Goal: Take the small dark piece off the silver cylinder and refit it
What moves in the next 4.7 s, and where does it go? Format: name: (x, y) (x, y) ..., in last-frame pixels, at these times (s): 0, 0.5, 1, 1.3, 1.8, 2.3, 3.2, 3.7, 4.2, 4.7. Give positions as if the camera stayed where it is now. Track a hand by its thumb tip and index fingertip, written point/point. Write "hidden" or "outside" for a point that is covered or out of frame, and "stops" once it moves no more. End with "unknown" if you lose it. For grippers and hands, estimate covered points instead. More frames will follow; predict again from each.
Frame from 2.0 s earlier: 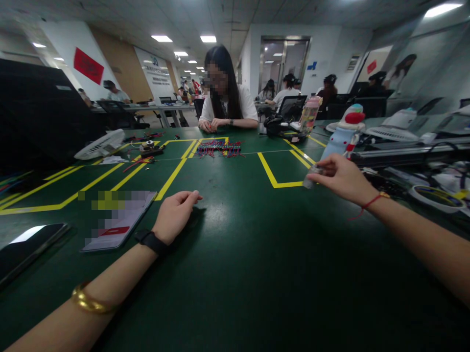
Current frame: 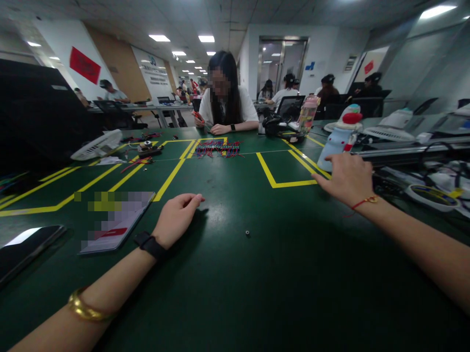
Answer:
silver metal cylinder: hidden (338, 179) (338, 179) (338, 179) (338, 179) (338, 179) (324, 176) (254, 234) (257, 230) (257, 231)
small dark ring piece: (248, 233) (300, 195) (341, 166) (341, 165) (341, 166) (342, 167) (297, 198) (254, 228) (249, 219) (247, 226)
left hand: (203, 196)/(205, 201) (203, 197)/(206, 202) (203, 197)/(206, 202) (203, 197)/(206, 203) (203, 197)/(206, 203) (203, 197)/(206, 203) (205, 197)/(207, 204) (215, 200)/(218, 201) (248, 219)/(251, 220) (248, 225)/(248, 225)
right hand: (313, 177)/(325, 163) (282, 199)/(275, 202) (342, 166)/(339, 166) (341, 164)/(340, 165) (344, 167)/(340, 167) (340, 169)/(341, 161) (323, 174)/(326, 163) (260, 247)/(253, 223) stops

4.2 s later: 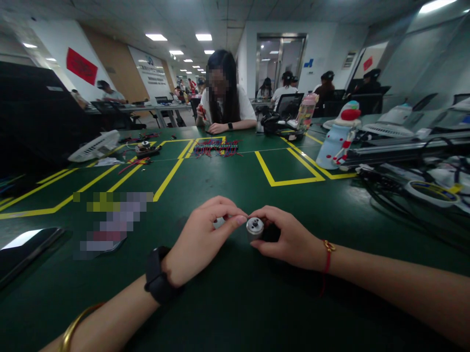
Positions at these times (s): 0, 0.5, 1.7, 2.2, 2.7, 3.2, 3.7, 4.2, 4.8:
silver metal cylinder: (255, 229) (254, 230) (346, 177) (346, 177) (346, 177) (346, 177) (343, 179) (321, 174) (252, 226)
small dark ring piece: (247, 218) (245, 225) (246, 240) (311, 193) (351, 164) (350, 167) hidden hidden (252, 221)
left hand: (246, 218)/(249, 219) (245, 224)/(246, 224) (203, 196)/(206, 202) (203, 197)/(206, 202) (203, 198)/(205, 202) (203, 198)/(206, 203) (204, 198)/(206, 203) (204, 198)/(207, 203) (229, 206)/(235, 203)
right hand: (257, 245)/(250, 223) (258, 245)/(251, 225) (259, 226)/(252, 211) (340, 160)/(346, 163) (353, 164)/(357, 167) (350, 168)/(353, 169) (345, 174)/(352, 170) (319, 175)/(329, 164) (256, 242)/(252, 212)

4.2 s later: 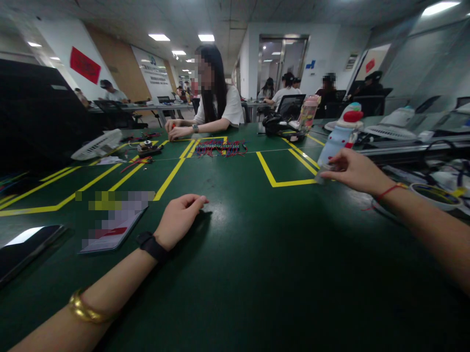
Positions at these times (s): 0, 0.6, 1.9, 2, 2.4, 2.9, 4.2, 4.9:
silver metal cylinder: (323, 175) (253, 226) (257, 219) (257, 220) (257, 219) (345, 181) stops
small dark ring piece: hidden (254, 221) (245, 228) (248, 228) (249, 229) (248, 230) (350, 168) (350, 169)
left hand: (206, 198)/(208, 202) (231, 205)/(237, 203) (246, 226)/(249, 229) (247, 225)/(248, 229) (247, 229)/(250, 225) (200, 195)/(200, 194) (203, 197)/(203, 197) (203, 197)/(203, 197)
right hand: (321, 176)/(331, 165) (257, 242)/(254, 212) (259, 230)/(252, 208) (259, 230)/(252, 208) (259, 231)/(253, 211) (338, 176)/(348, 171) (350, 169)/(355, 167) (349, 170)/(352, 169)

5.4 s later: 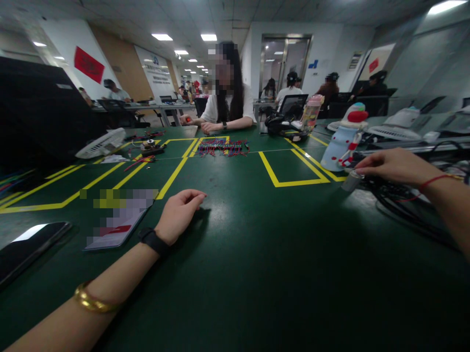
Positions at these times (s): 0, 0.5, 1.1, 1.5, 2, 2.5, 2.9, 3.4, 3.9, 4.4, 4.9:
silver metal cylinder: (352, 182) (352, 182) (351, 181) (269, 208) (259, 225) (261, 223) (267, 220) (339, 177) (345, 178) (352, 180) (352, 180)
small dark ring piece: (356, 170) (356, 171) (329, 184) (302, 197) (262, 217) (249, 228) (250, 233) (250, 233) (250, 233) (310, 196) (355, 170)
left hand: (205, 196)/(206, 197) (205, 196)/(206, 197) (205, 197)/(206, 197) (207, 197)/(208, 197) (257, 216)/(264, 215) (250, 224)/(251, 225) (240, 215)/(241, 211) (209, 192)/(215, 199) stops
right hand: (357, 171)/(359, 169) (355, 172)/(360, 171) (353, 185)/(355, 173) (278, 214)/(270, 192) (260, 242)/(257, 210) (263, 236)/(256, 214) (269, 226)/(263, 205) (332, 178)/(341, 170) (316, 181)/(322, 172) (284, 197)/(279, 197) (357, 169)/(358, 170)

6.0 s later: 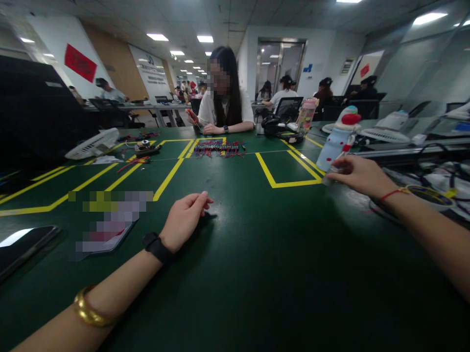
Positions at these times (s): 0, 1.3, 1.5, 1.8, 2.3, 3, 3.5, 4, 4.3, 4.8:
silver metal cylinder: (330, 176) (252, 221) (255, 221) (255, 223) (326, 180) (359, 184) stops
small dark ring piece: hidden (251, 212) (249, 221) (247, 232) (246, 230) (246, 230) (313, 196) (363, 172) stops
left hand: (209, 195)/(213, 202) (248, 205)/(249, 208) (240, 212)/(240, 213) (248, 230)/(247, 231) (201, 193)/(203, 196) (204, 195)/(205, 199) stops
right hand: (326, 178)/(331, 168) (253, 236)/(251, 215) (256, 235)/(254, 217) (256, 237)/(249, 212) (318, 184)/(328, 174) (252, 235)/(242, 221) (355, 170)/(355, 170) (361, 173)/(365, 172) (364, 171)/(370, 172) (363, 175)/(367, 174)

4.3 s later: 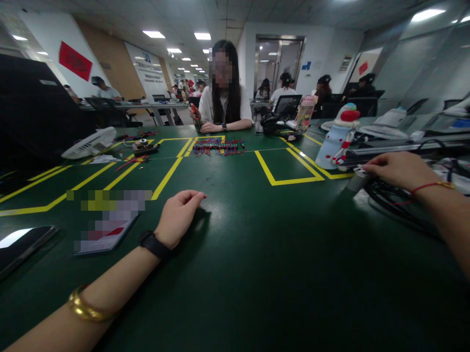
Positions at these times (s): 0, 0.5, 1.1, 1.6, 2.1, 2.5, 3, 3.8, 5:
silver metal cylinder: (358, 180) (358, 180) (355, 181) (249, 224) (252, 224) (260, 218) (333, 169) (352, 178) (352, 178)
small dark ring piece: (363, 167) (362, 169) hidden hidden (252, 214) (251, 228) (249, 225) hidden (353, 167)
left hand: (204, 195)/(206, 197) (205, 195)/(206, 199) (206, 194)/(207, 198) (207, 195)/(208, 198) (252, 210)/(254, 214) (252, 226)/(252, 226) (205, 192)/(208, 196) (207, 194)/(210, 198) (207, 194)/(210, 199)
right hand: (362, 168)/(368, 169) (361, 172)/(365, 171) (356, 179)/(359, 172) (257, 231)/(242, 215) (254, 238)/(249, 212) (261, 233)/(255, 207) (324, 173)/(335, 161) (278, 198)/(275, 198) (353, 168)/(358, 169)

